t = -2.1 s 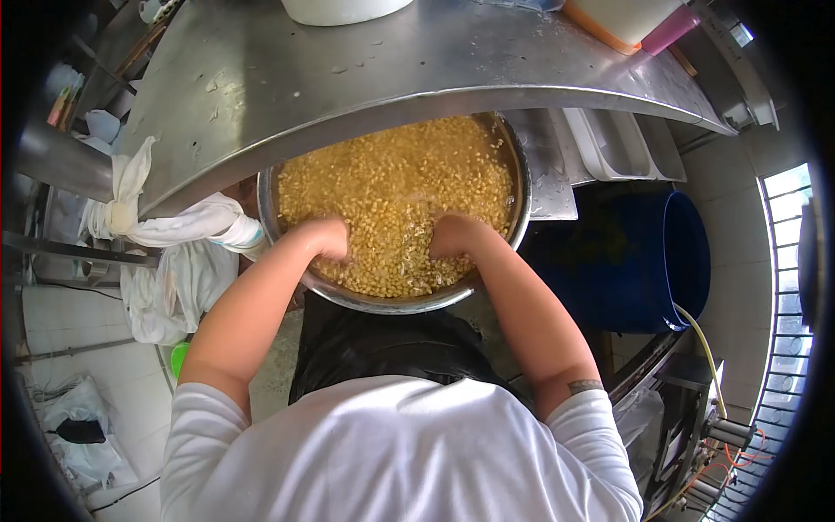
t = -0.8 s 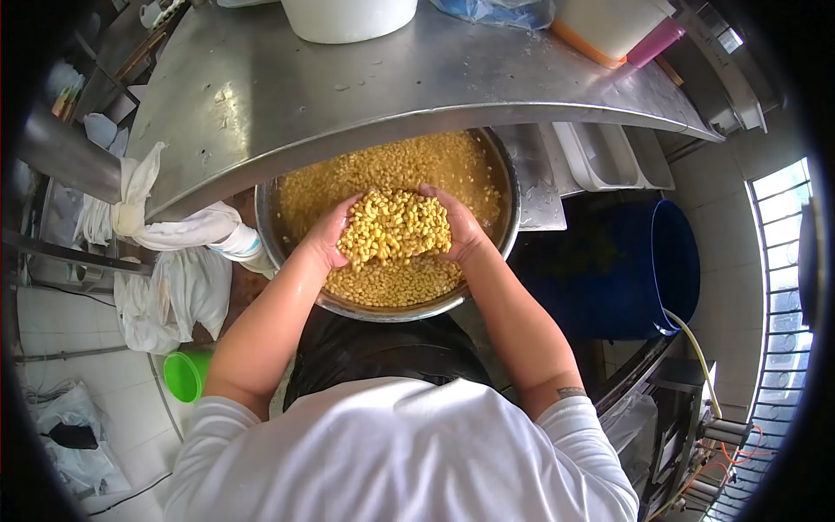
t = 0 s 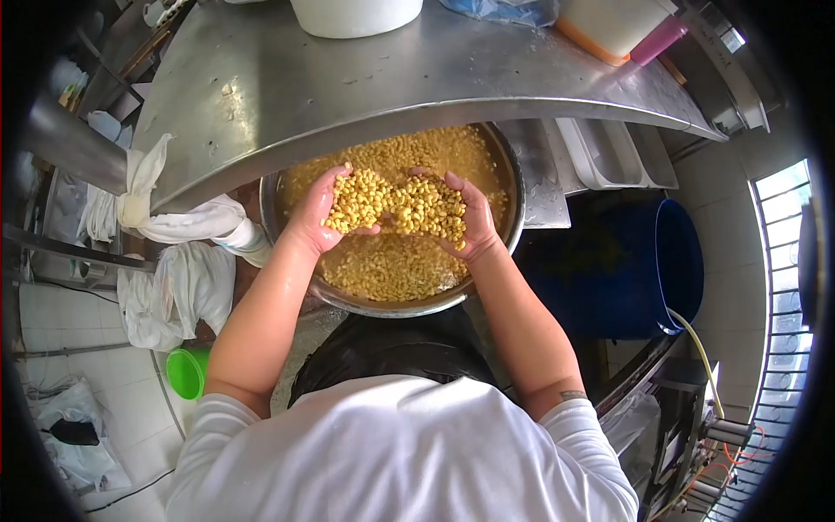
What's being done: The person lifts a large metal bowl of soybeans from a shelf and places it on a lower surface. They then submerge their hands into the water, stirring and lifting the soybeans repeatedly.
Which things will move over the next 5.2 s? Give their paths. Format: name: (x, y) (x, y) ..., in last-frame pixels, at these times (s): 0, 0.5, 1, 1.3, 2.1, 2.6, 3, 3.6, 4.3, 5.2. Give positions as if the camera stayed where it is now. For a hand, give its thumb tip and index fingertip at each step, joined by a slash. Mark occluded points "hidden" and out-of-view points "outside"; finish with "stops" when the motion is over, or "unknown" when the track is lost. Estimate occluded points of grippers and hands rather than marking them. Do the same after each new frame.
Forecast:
soaked yellow soybeans: (395, 206) (397, 207) (426, 204) (432, 198) (394, 223) (386, 236) (395, 215) (390, 193) (391, 188) (397, 193)
left hand: (345, 162)/(368, 168) (350, 165)/(371, 172) (368, 180)/(367, 174) (369, 233)/(363, 201) (341, 124)/(323, 113) (330, 138)/(313, 134) (328, 140)/(312, 137) (335, 130)/(324, 134) (350, 148)/(370, 152) (351, 145)/(375, 151)
right hand: (449, 171)/(411, 168) (447, 173)/(412, 171) (446, 171)/(412, 166) (462, 157)/(418, 155) (422, 128)/(428, 108) (421, 126)/(422, 117) (410, 144)/(416, 135) (411, 161)/(403, 151) (426, 151)/(401, 156) (448, 156)/(403, 161)

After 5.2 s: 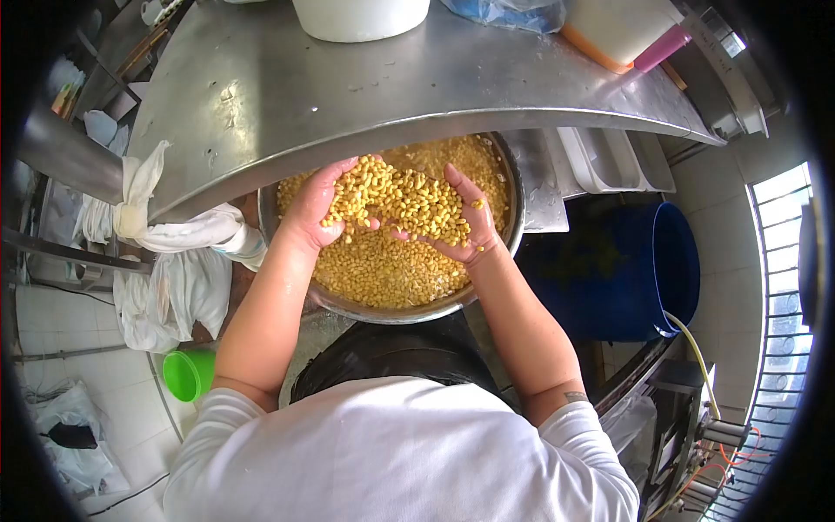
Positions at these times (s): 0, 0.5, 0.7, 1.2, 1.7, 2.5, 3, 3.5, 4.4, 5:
soaked yellow soybeans: (398, 200) (397, 204) (428, 205) (438, 198) (435, 197) (436, 201) (405, 226) (386, 225) (414, 212) (414, 212)
left hand: (352, 152)/(376, 158) (342, 152)/(362, 157) (348, 159)/(354, 158) (387, 222)/(387, 199) (420, 240)/(429, 232) (426, 246)/(430, 241) (354, 217)/(354, 215) (319, 217)/(318, 215) (495, 306)/(504, 300) (505, 313)/(505, 293)
right hand: (450, 163)/(404, 167) (448, 163)/(404, 169) (454, 163)/(407, 168) (476, 162)/(427, 155) (471, 163)/(424, 155) (476, 164)/(424, 157) (422, 170)/(421, 165) (399, 230)/(406, 194) (510, 307)/(510, 299) (537, 309)/(530, 307)

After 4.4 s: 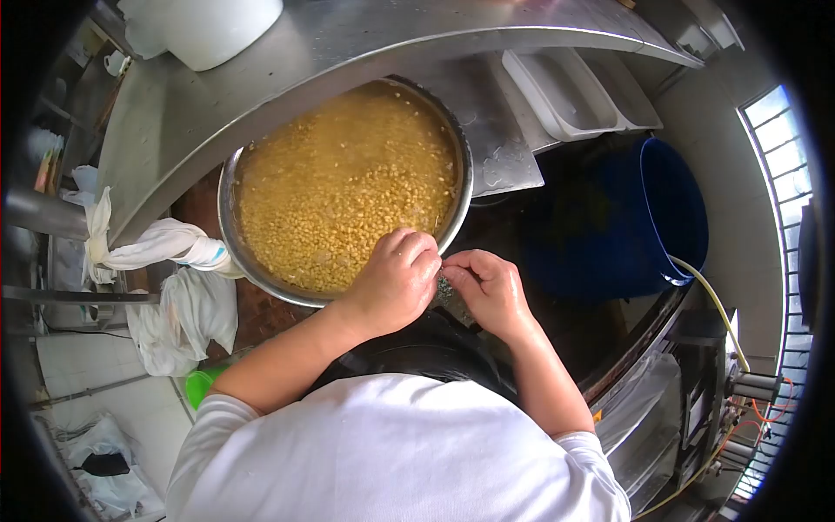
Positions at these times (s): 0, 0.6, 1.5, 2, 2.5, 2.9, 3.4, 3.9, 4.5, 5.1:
soaked yellow soybeans: (350, 193) (350, 193) (348, 201) (352, 199) (359, 195) (354, 195) (357, 183) (336, 171) (336, 184) (339, 183)
left hand: (430, 271)/(436, 262) (446, 277)/(440, 256) (338, 267)/(333, 256) (345, 240)/(334, 230) (332, 215)/(323, 205) (333, 199)/(325, 188) (327, 181)/(319, 173) (318, 161)/(327, 171) (306, 144)/(319, 154) (306, 144)/(318, 159)
right hand: (449, 270)/(449, 261) (514, 271)/(509, 271) (509, 325)/(518, 320) (481, 279)/(490, 265) (431, 220)/(451, 192) (388, 216)/(413, 159) (364, 195)/(400, 170) (340, 177)/(358, 167) (370, 143)/(346, 150) (372, 144)/(344, 155)

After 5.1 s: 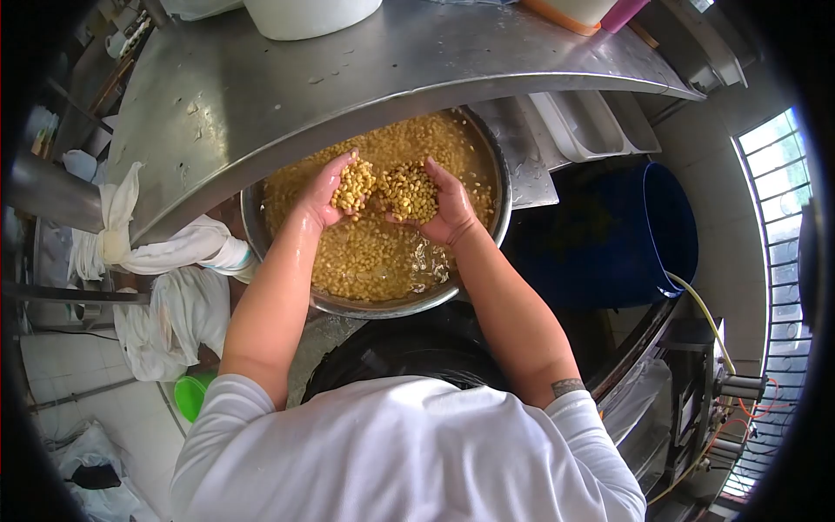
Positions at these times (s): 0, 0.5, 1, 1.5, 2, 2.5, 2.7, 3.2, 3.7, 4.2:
soaked yellow soybeans: (388, 191) (413, 190) (415, 190) (384, 210) (384, 210) (384, 206) (384, 206) (381, 207) (378, 203) (371, 205)
left hand: (353, 146)/(363, 162) (364, 177)/(359, 163) (370, 213)/(368, 208) (361, 196)/(358, 193) (358, 195)/(355, 183) (330, 193)/(326, 190) (334, 188)/(326, 186) (345, 174)/(339, 175) (379, 216)/(364, 183) (335, 283)/(331, 257)
right hand: (430, 154)/(396, 162) (435, 153)/(396, 165) (435, 155)/(401, 162) (389, 205)/(390, 176) (447, 188)/(447, 182) (560, 312)/(569, 316) (555, 343)/(563, 342) (572, 317)/(578, 318) (545, 222)/(552, 210) (423, 183)/(437, 137)

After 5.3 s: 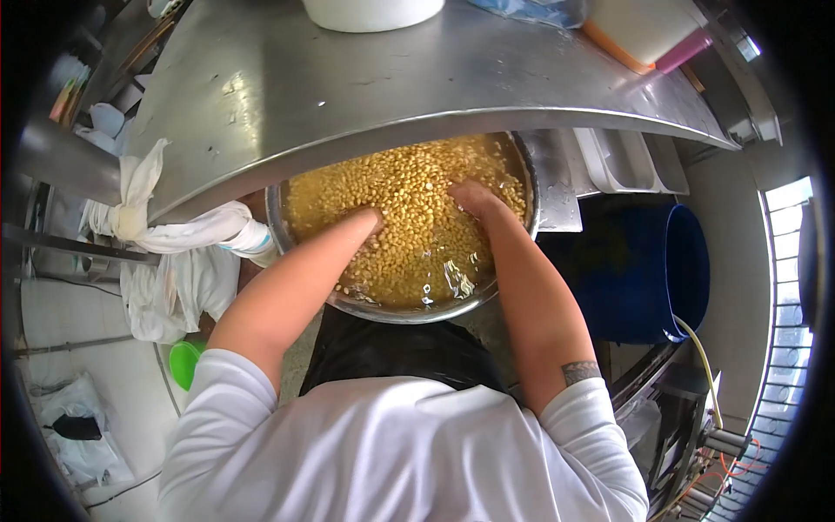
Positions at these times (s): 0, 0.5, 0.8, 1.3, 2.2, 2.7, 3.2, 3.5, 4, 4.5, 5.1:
soaked yellow soybeans: (407, 202) (402, 238) (404, 230) (398, 195) (463, 219) (445, 207) (441, 210) (440, 215) (440, 217) (442, 225) (438, 230)
left hand: (366, 228)/(359, 226) (386, 235)/(383, 231) (386, 240)/(383, 236) (375, 249)/(371, 243) (402, 227)/(414, 197) (407, 256)/(438, 223) (432, 235)/(440, 208) (425, 217)/(437, 200) (424, 219)/(428, 210) (434, 221)/(433, 211) (419, 221)/(424, 215)
right hand: (438, 183)/(451, 189) (317, 193)/(313, 174) (307, 197)/(305, 183) (383, 172)/(379, 173) (513, 192)/(460, 175) (504, 175)/(442, 159) (504, 174)/(433, 161) (502, 175)/(425, 164) (506, 174)/(423, 162) (505, 177)/(420, 165) (500, 175)/(413, 173)

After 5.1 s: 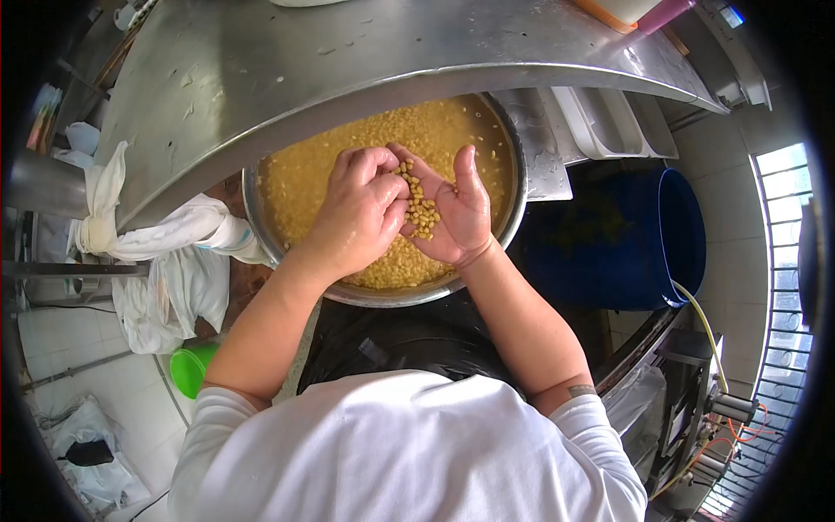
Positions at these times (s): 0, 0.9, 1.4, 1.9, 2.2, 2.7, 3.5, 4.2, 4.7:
soaked yellow soybeans: (419, 205) (380, 202) (399, 182) (399, 182) (399, 182) (399, 182) (399, 182) (391, 192) (389, 198)
left hand: (397, 198)/(402, 190) (320, 197)/(325, 188) (399, 228)/(403, 223) (423, 230)/(432, 236) (434, 236)/(440, 242) (484, 283)/(481, 282) (381, 276)/(366, 274) (357, 268)/(353, 264) (358, 257)/(351, 251)
right hand: (480, 141)/(388, 148) (398, 226)/(400, 174) (423, 239)/(427, 225) (461, 249)/(457, 242) (541, 284)/(534, 278) (491, 286)/(496, 270) (539, 277)/(553, 274) (443, 259)/(434, 189) (428, 228)/(432, 188)

